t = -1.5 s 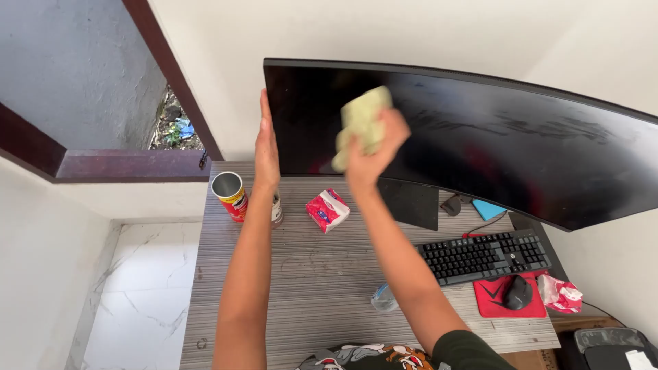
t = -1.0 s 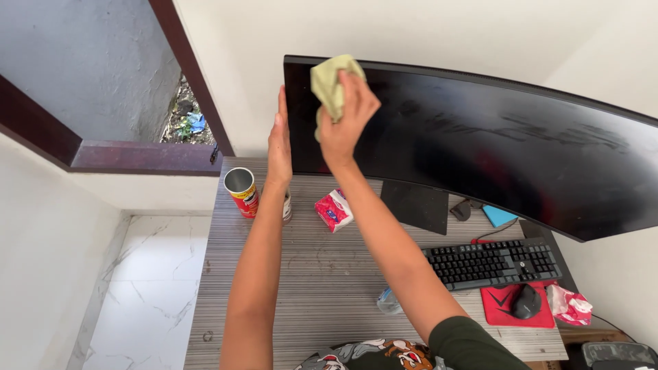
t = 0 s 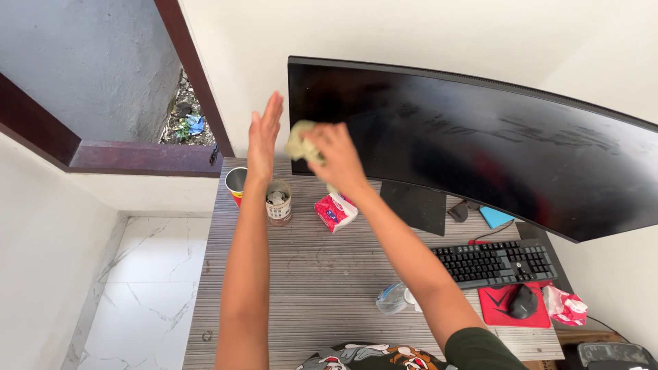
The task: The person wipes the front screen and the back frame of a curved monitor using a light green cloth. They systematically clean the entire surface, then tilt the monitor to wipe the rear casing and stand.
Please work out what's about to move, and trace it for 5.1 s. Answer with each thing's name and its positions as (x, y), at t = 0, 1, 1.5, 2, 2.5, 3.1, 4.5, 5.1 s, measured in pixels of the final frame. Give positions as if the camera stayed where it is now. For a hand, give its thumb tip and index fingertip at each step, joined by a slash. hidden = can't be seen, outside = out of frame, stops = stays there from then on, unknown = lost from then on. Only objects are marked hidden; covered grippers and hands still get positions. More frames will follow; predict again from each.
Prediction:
light green cloth: (303, 143) (306, 141) (351, 136) (470, 157) (468, 222) (497, 262) (533, 257) (539, 266)
left hand: (255, 113)/(275, 92) (252, 202)/(284, 181) (258, 213)/(292, 200) (333, 221)/(345, 213) (449, 233)/(455, 220) (501, 238)/(499, 235) (500, 246)/(500, 267) (431, 270)/(438, 282)
right hand: (307, 158)/(304, 137) (309, 149)/(301, 138) (353, 153)/(352, 139) (495, 138)/(461, 135) (486, 200)/(454, 197) (489, 261)/(474, 233) (544, 247)/(541, 235) (554, 255)/(544, 243)

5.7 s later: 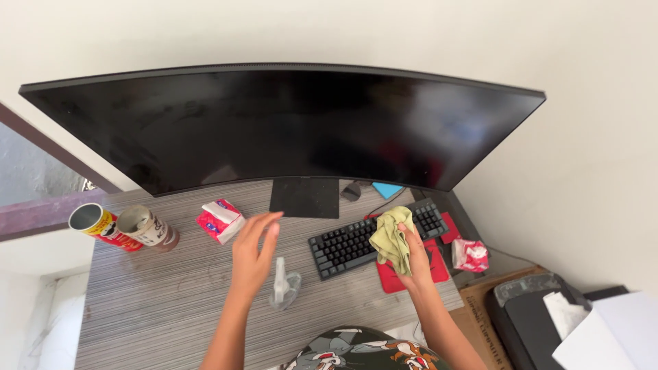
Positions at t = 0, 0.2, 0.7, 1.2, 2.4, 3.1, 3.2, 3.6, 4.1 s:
light green cloth: (393, 237) (405, 228) (413, 211) (440, 117) (355, 183) (365, 124) (356, 135) (338, 182) (384, 110)
left hand: (274, 224)/(281, 212) (292, 191)/(312, 185) (342, 154)/(340, 117) (327, 98)/(322, 58) (312, 72)/(319, 61) stops
right hand: (399, 227)/(401, 214) (412, 215)/(413, 202) (430, 198)/(417, 187) (439, 127)/(449, 103) (364, 188)/(349, 180) (370, 141)/(358, 124) (359, 147)/(349, 135) (353, 189)/(328, 183) (386, 119)/(407, 94)

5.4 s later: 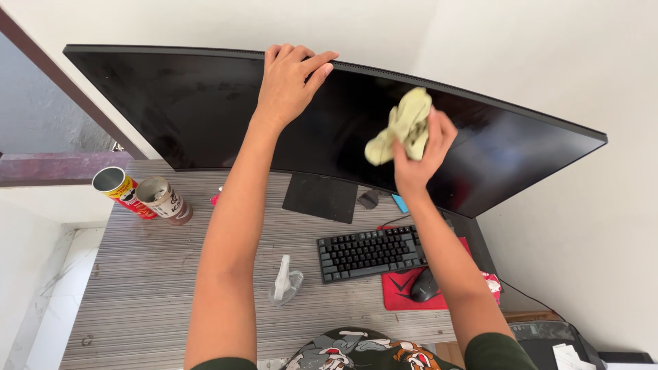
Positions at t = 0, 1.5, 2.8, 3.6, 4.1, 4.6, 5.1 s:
light green cloth: (404, 126) (369, 105) (329, 185) (310, 89) (318, 102) (295, 151) (286, 174)
left hand: (327, 64)/(336, 56) (273, 40)/(287, 46) (314, 202)/(296, 165) (313, 102)/(318, 96) (303, 102)/(331, 93) (282, 159)/(305, 142) (279, 189)/(291, 170)
right hand: (401, 135)/(433, 111) (373, 112)/(381, 95) (338, 183)/(336, 169) (384, 235)/(374, 230) (374, 260)/(364, 260) (370, 268)/(360, 266) (369, 268)/(358, 268)

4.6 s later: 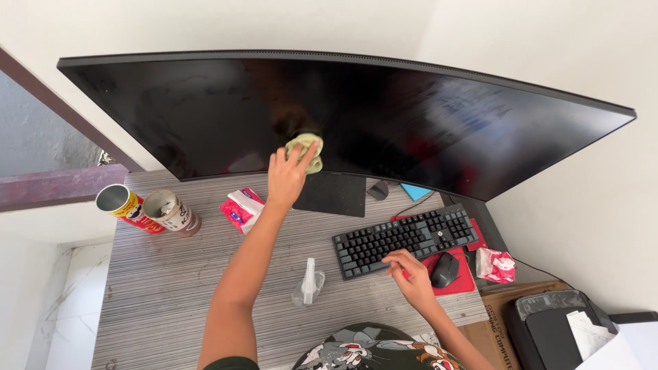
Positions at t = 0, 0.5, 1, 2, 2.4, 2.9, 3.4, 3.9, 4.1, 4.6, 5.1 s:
light green cloth: (305, 152) (297, 176) (297, 97) (270, 176) (256, 136) (268, 90) (267, 140) (262, 195) (258, 215) (279, 218) (247, 95)
left hand: (291, 162)/(316, 142) (290, 193)/(302, 171) (299, 102)/(310, 87) (266, 190)/(273, 169) (259, 152)/(251, 131) (249, 108)/(267, 75) (255, 155)/(265, 127) (261, 207)/(258, 186) (252, 213)/(243, 200) (256, 227)/(277, 201) (232, 255)/(236, 233)
right hand: (394, 264)/(383, 263) (392, 264)/(381, 265) (456, 131)/(465, 107) (440, 80)/(447, 64) (440, 81)/(447, 66) (441, 81)/(448, 65) (440, 82)/(448, 66) (441, 83)/(449, 68) (425, 113)/(446, 79) (282, 247)/(266, 207) (254, 107)/(240, 88)

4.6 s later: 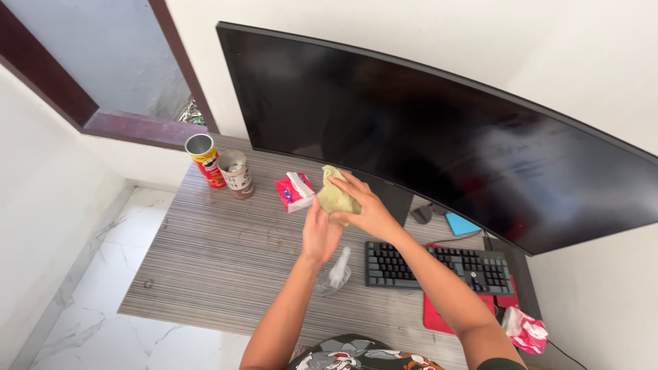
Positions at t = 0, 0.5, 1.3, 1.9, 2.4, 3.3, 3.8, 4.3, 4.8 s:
light green cloth: (337, 194) (350, 78) (319, 140) (331, 64) (298, 97) (290, 170) (275, 61) (271, 117) (299, 163)
left hand: (315, 195)/(338, 180) (284, 216)/(291, 201) (290, 239)/(282, 223) (298, 253)/(289, 234) stops
right hand: (332, 220)/(330, 179) (352, 90)/(349, 70) (317, 154)/(304, 146) (335, 68)/(332, 56) (298, 107)/(286, 95) (303, 179)/(291, 167) (285, 65)/(263, 56) (272, 124)/(258, 118) (298, 168)/(292, 167)

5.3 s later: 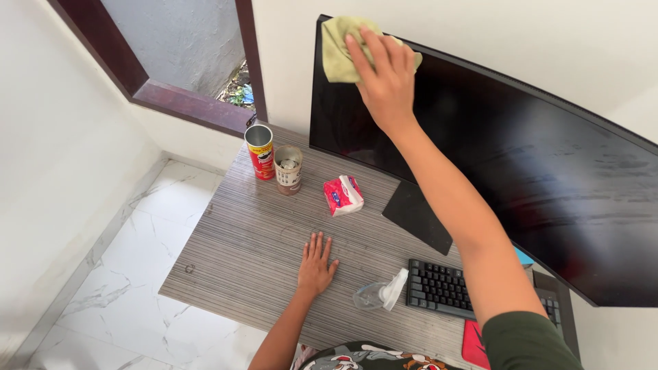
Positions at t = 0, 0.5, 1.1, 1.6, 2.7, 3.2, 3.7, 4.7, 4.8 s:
light green cloth: (356, 49) (326, 102) (334, 162) (361, 75) (384, 155) (507, 270) (508, 299) (654, 178) (649, 174)
left hand: (338, 259)/(330, 237) (338, 259)/(331, 238) (338, 258)/(332, 238) (338, 259)/(332, 238) (334, 241)/(328, 228) (449, 256)/(459, 248) (490, 294)/(484, 279) outside outside/(638, 139)
right hand: (377, 57)/(352, 39) (324, 106)/(312, 97) (333, 167)/(326, 162) (366, 87)/(358, 70) (395, 147)/(385, 139) (502, 260)/(488, 250) (532, 318)/(544, 281) (657, 185)/(656, 174) (651, 182)/(655, 170)

